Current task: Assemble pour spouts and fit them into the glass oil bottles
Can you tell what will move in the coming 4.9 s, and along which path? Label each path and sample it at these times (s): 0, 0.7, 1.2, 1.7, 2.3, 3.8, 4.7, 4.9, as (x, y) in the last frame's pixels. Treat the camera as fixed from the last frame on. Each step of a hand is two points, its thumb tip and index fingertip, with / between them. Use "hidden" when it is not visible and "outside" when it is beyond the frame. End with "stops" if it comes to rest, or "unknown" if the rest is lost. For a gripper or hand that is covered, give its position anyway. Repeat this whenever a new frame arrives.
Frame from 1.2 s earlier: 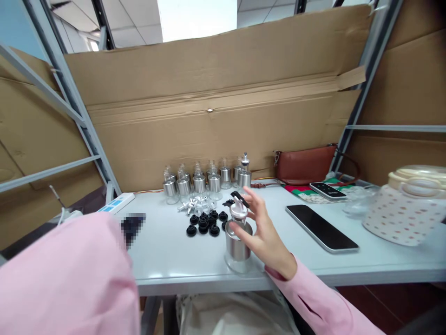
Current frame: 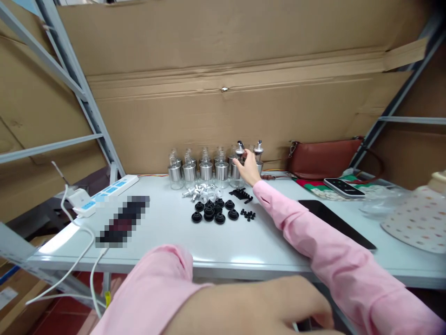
silver pour spout body: hidden hidden hidden (235, 175) (227, 182) (232, 190) stops
right hand: (236, 160)/(241, 152) (219, 188)/(217, 194) (230, 179)/(228, 180) (239, 175)/(242, 177) (229, 189)/(233, 191) (236, 183)/(236, 183) (236, 179)/(238, 184) (237, 179)/(238, 183)

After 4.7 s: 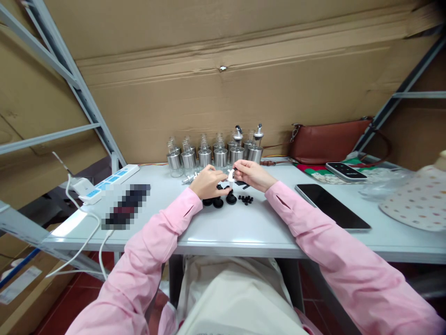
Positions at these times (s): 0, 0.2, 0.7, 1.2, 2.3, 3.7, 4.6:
silver pour spout body: (231, 176) (231, 176) (232, 175) (238, 169) (242, 169) (236, 177) (240, 175)
round black spout stopper: hidden hidden hidden (228, 189) (228, 189) (228, 189) (230, 175)
left hand: (230, 187)/(225, 184) (230, 187)/(225, 184) (232, 188)/(225, 185) (211, 172)/(218, 169) (207, 173)/(210, 173) (217, 179)/(220, 178) (225, 178)/(227, 173)
right hand: (234, 164)/(236, 169) (235, 164)/(236, 168) (234, 162)/(228, 174) (241, 155)/(238, 166) (241, 156)/(235, 163) (227, 181)/(230, 183) (233, 164)/(232, 170)

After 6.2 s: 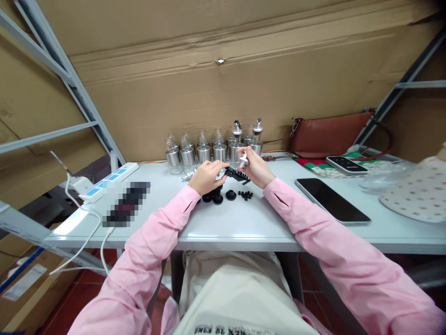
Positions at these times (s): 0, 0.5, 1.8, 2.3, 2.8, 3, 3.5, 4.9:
silver pour spout body: (243, 160) (234, 165) (233, 170) (232, 171) (231, 171) (230, 169) (230, 167) (227, 166)
round black spout stopper: (229, 172) (229, 171) (231, 175) (230, 176) (229, 176) (228, 174) (228, 170) (221, 166)
right hand: (246, 145)/(239, 154) (235, 155)/(231, 160) (230, 165)/(225, 165) (229, 166)/(224, 168) (228, 167)/(223, 167) (228, 166)/(224, 165) (231, 163)/(231, 163) (229, 165)/(228, 165)

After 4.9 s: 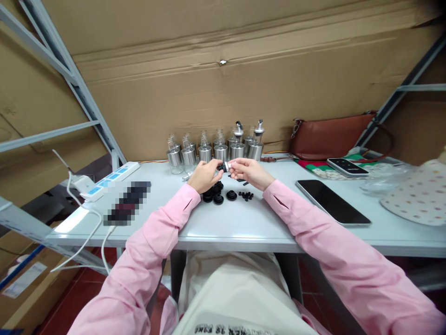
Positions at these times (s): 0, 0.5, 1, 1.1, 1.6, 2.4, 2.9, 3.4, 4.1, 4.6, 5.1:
left hand: (222, 171)/(222, 166) (221, 166)/(222, 164) (223, 168)/(224, 165) (223, 169)/(222, 165) (222, 171)/(220, 168) (223, 173)/(220, 171) (221, 178)/(216, 181) (222, 178)/(214, 182) (224, 173)/(222, 166) (223, 176)/(228, 168) (218, 178)/(226, 172)
right hand: (230, 165)/(229, 165) (230, 165)/(230, 167) (231, 164)/(230, 166) (230, 163)/(232, 161) (226, 171)/(226, 164) (229, 174)/(227, 165) (229, 178)/(224, 169) (228, 177)/(226, 171) (227, 171)/(231, 164) (229, 171)/(229, 168) (242, 172)/(241, 173)

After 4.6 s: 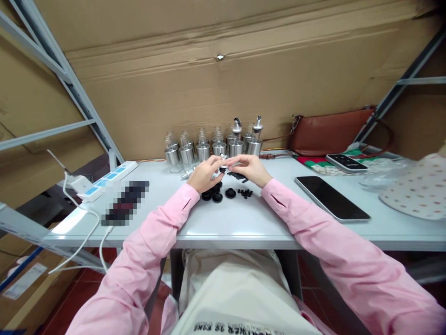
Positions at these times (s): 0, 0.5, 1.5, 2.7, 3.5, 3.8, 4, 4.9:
left hand: (222, 174)/(227, 166) (217, 177)/(225, 170) (220, 177)/(226, 168) (221, 175)/(224, 169) (221, 176)/(223, 170) (223, 176)/(224, 170) (225, 178)/(226, 173) (218, 176)/(226, 175)
right hand: (228, 169)/(228, 166) (241, 169)/(240, 171) (238, 160)/(238, 161) (231, 165)/(232, 167) (232, 166)/(233, 167) (232, 160)/(233, 164) (233, 160)/(227, 164) (232, 161)/(228, 166)

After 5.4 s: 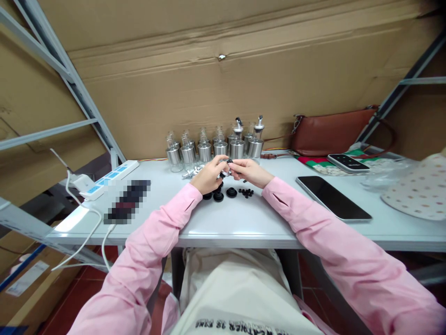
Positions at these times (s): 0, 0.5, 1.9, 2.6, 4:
round black spout stopper: (222, 174) hidden hidden (228, 173) (239, 169)
left hand: (218, 178)/(227, 174) (225, 167)/(228, 162) (227, 169)/(228, 166) (225, 163)/(224, 162) (230, 171)/(224, 175)
right hand: (228, 164)/(231, 172) (227, 168)/(230, 174) (226, 173)/(222, 171) (227, 168)/(226, 165) (224, 175)/(229, 156)

